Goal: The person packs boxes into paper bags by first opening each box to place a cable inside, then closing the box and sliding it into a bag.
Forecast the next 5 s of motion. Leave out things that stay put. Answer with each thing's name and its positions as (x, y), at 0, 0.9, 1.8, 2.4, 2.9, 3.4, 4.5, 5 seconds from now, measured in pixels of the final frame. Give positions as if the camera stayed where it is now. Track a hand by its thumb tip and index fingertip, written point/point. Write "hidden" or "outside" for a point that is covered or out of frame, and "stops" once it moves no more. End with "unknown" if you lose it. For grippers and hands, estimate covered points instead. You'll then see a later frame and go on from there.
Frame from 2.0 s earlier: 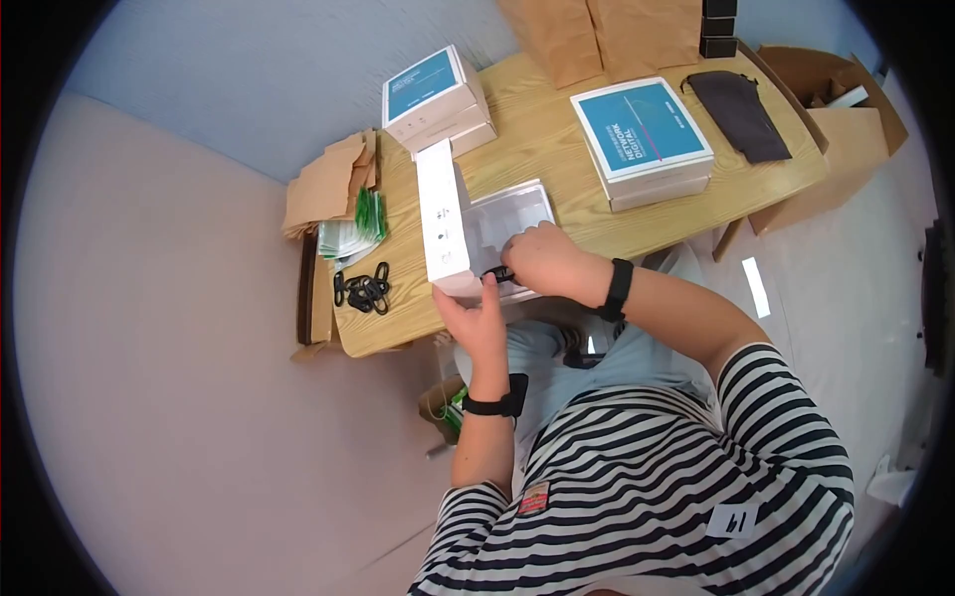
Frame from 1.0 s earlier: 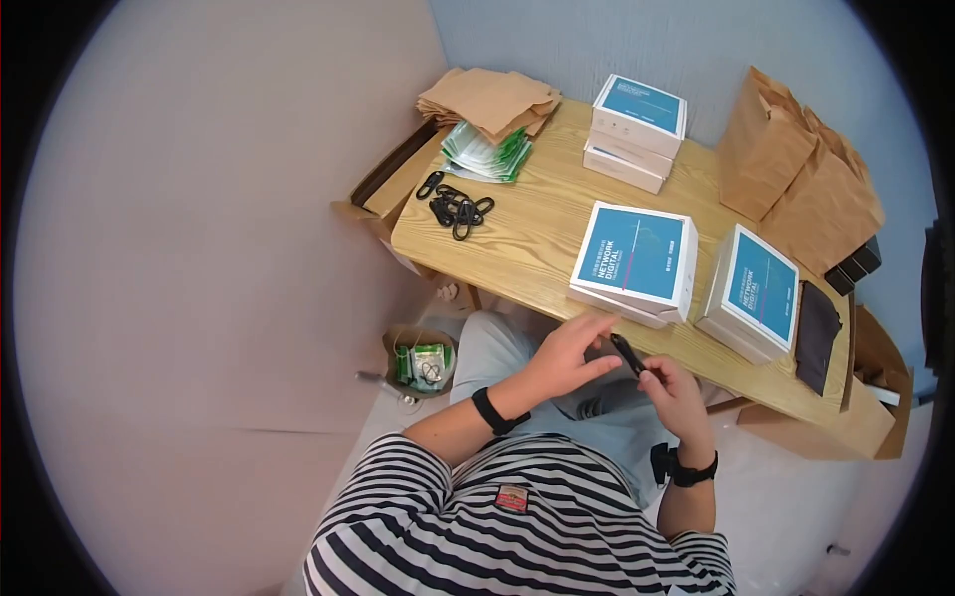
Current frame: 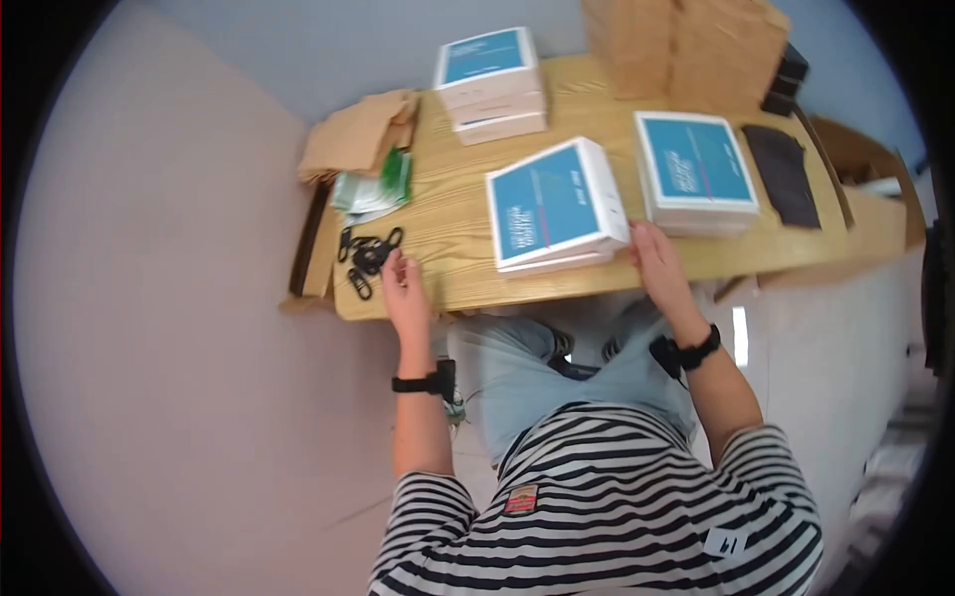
white box with teal lid: (552, 209) (527, 219) (539, 232) (539, 238) (533, 240) (503, 212) (503, 206) (500, 213)
left hand: (413, 262)/(396, 250) (480, 231)/(473, 214) (483, 248)/(477, 223) (478, 249)/(475, 228) (477, 248)/(476, 228) (443, 236)/(456, 218) (445, 233)/(455, 217) (435, 241)/(451, 222)
right hand: (640, 228)/(627, 227) (598, 263)/(596, 235) (614, 210)/(623, 184) (624, 192)/(610, 188) (608, 194)/(591, 189) (602, 247)/(587, 237) (595, 223)/(583, 239) (567, 256)/(576, 219)

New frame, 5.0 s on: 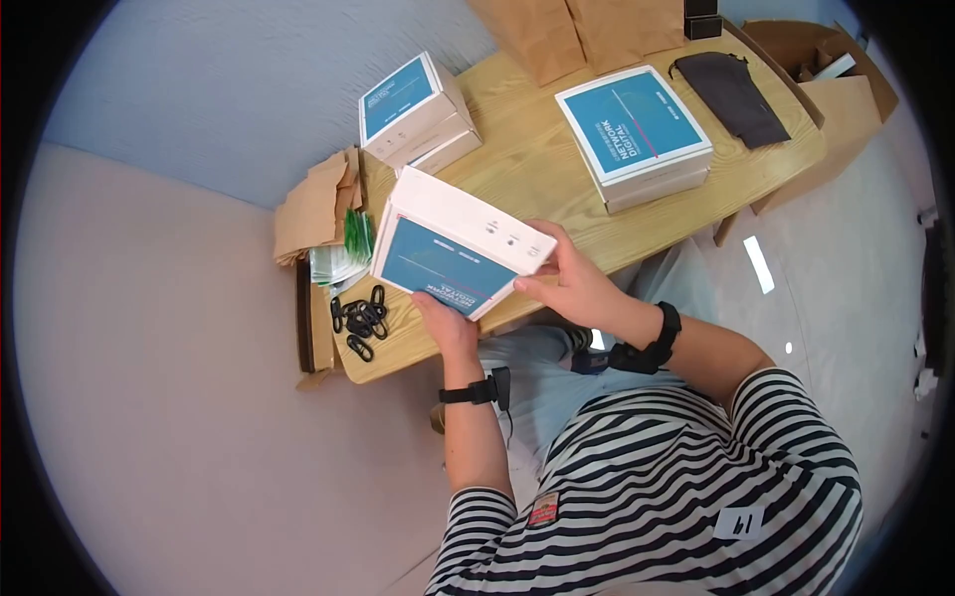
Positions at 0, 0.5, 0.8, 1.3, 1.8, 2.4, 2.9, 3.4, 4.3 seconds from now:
white box with teal lid: (457, 247) (488, 274) (511, 280) (516, 287) (515, 284) (512, 281) (514, 283) (518, 278) (460, 168)
left hand: (407, 293)/(419, 268) (440, 338)/(390, 271) (463, 349)/(412, 278) (458, 364)/(416, 295) (453, 363)/(428, 291) (445, 355)/(429, 292) (443, 335)/(430, 295) (446, 324)/(446, 293) (431, 282)/(413, 275)
right hand: (521, 276)/(520, 234) (560, 276)/(540, 211) (565, 292)/(563, 217) (583, 281)/(577, 235) (581, 267)/(562, 218) (577, 259)/(556, 220) (572, 258)/(556, 224) (561, 277)/(547, 238) (528, 170)/(524, 156)

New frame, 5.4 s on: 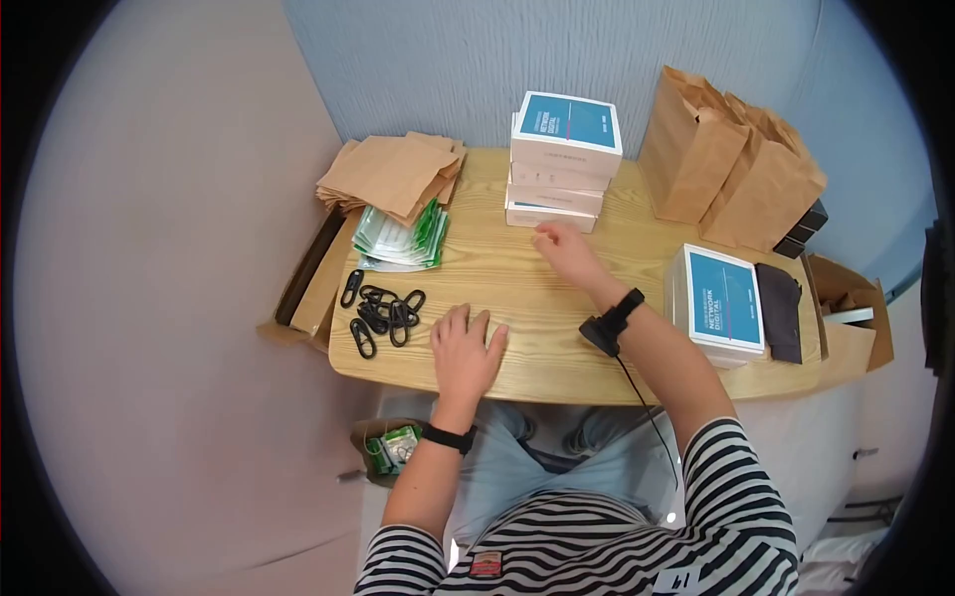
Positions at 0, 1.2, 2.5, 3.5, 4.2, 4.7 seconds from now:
green and white plastic pouch: (400, 234) (400, 234) (408, 234) (401, 236) (374, 231) (497, 269)
left hand: (504, 330)/(485, 314) (504, 332)/(488, 317) (416, 238)/(404, 228) (414, 253)/(405, 252) (386, 278)/(379, 276) (503, 316)/(495, 296)
right hand: (540, 233)/(546, 222) (628, 417)/(631, 402) (763, 349)/(745, 356) (759, 347)/(747, 343) (761, 347)/(750, 342) (763, 348)/(748, 356)

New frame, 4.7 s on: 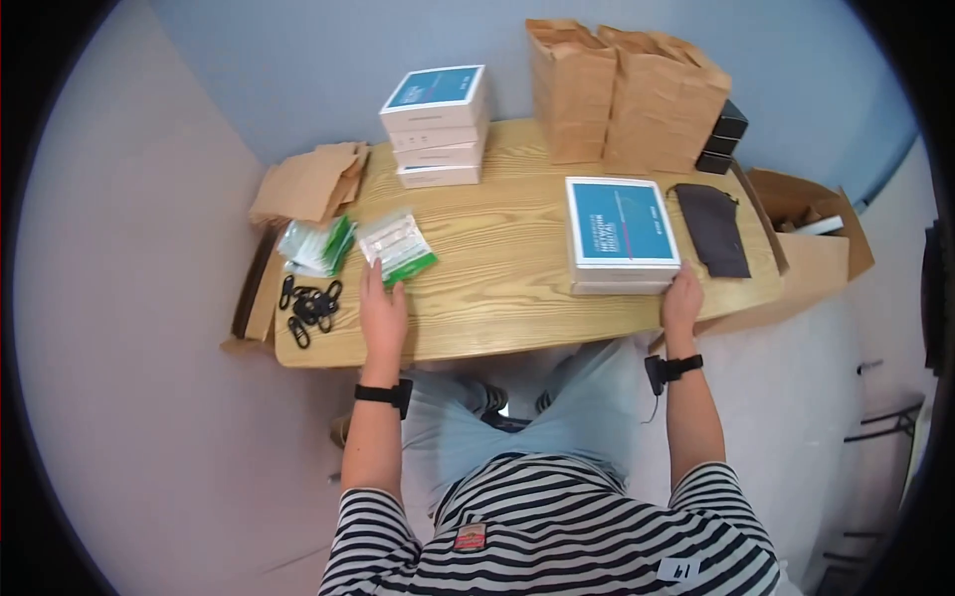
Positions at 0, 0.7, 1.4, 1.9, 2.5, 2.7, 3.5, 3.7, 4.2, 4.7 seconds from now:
left hand: (397, 284)/(387, 268) (431, 299)/(415, 282) stops
right hand: (687, 264)/(675, 277) (684, 263)/(673, 277) (685, 264)/(674, 278) (685, 268)/(693, 257) (683, 268)/(685, 262) (683, 267)/(685, 262) unknown

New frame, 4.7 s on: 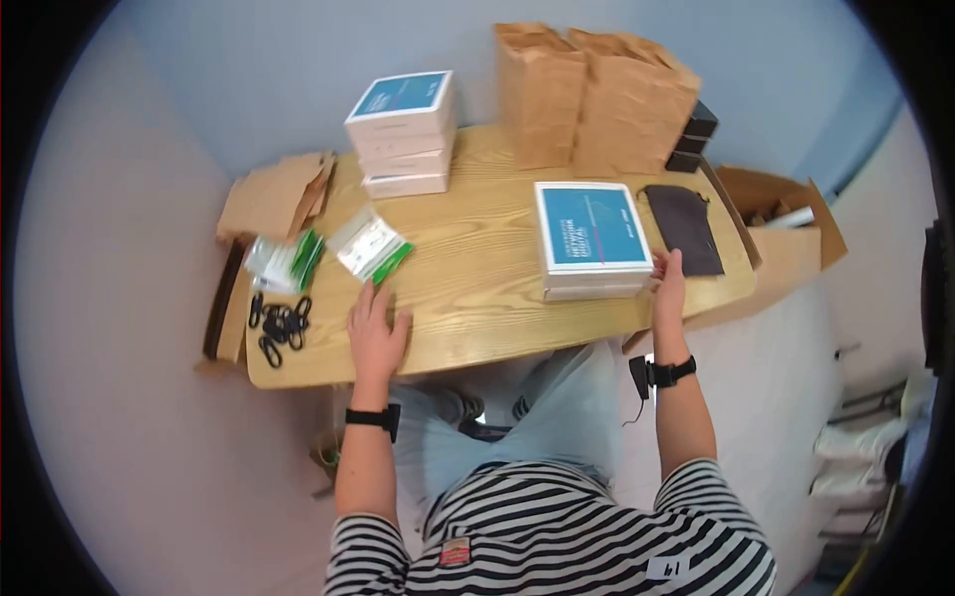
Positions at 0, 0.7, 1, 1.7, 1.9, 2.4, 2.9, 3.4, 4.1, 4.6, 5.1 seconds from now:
white box with teal lid: (592, 231) (597, 239) (531, 262) (456, 305) (464, 305) (466, 299) (455, 291) (441, 308) (438, 284) (467, 273) (465, 273)
coiled black cable: hidden hidden hidden hidden hidden hidden hidden (449, 305) (379, 351) (331, 383) (303, 316)
left hand: (405, 313)/(386, 289) (399, 312)/(383, 295) (392, 312)/(384, 301) (433, 357)/(409, 332) (441, 359)/(411, 332) (453, 362)/(412, 327) (477, 361)/(420, 321) (425, 353)/(393, 337) (444, 346)/(394, 322) (461, 336)/(424, 303) (462, 332)/(425, 303)
right hand: (670, 252)/(650, 256) (659, 251)/(643, 262) (599, 294)/(587, 284) (515, 316)/(521, 315) (521, 312)/(532, 299) (535, 300)/(533, 279) (500, 348)/(489, 292) (461, 377)/(450, 355) (465, 292)/(465, 270) (354, 394)/(349, 389) (303, 331)/(308, 322)

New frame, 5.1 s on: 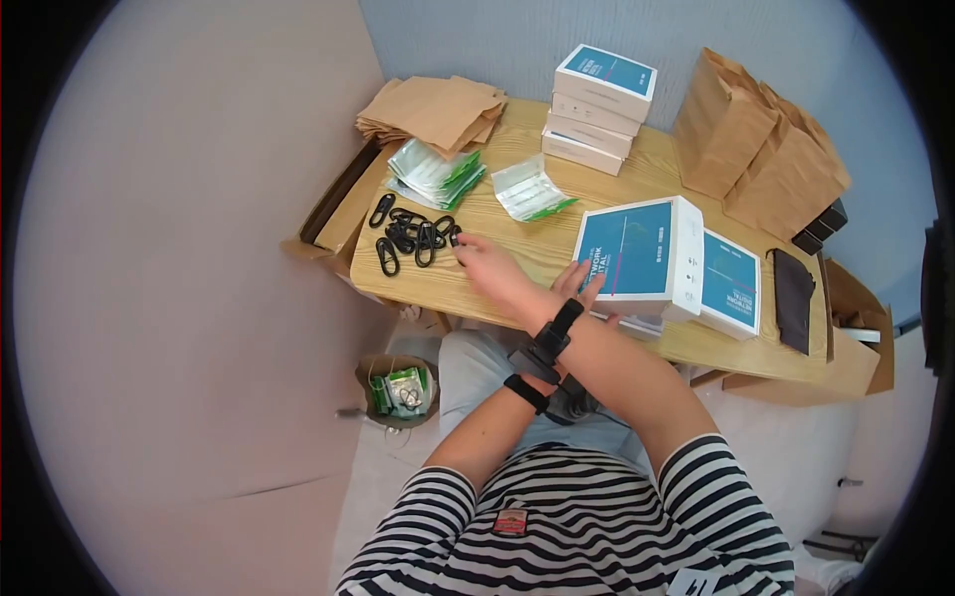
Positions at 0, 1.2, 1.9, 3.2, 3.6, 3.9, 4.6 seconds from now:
green and white plastic pouch: (531, 189) (573, 310) (589, 322) (438, 222) (417, 168) (432, 168) (468, 167)
coiled black cable: (452, 235) (471, 246) stops
left hand: (615, 314)/(601, 273) (556, 329)/(565, 315) (591, 348)/(596, 339) (412, 229)/(413, 235) (394, 181)/(393, 184) (410, 174)/(408, 177) (447, 172)/(424, 154)
right hand: (451, 250)/(451, 243) (616, 386)/(609, 356) (608, 397)/(615, 350) (701, 357)/(685, 347) (706, 326)/(692, 325) (702, 323)/(687, 326) (700, 315)/(684, 312)

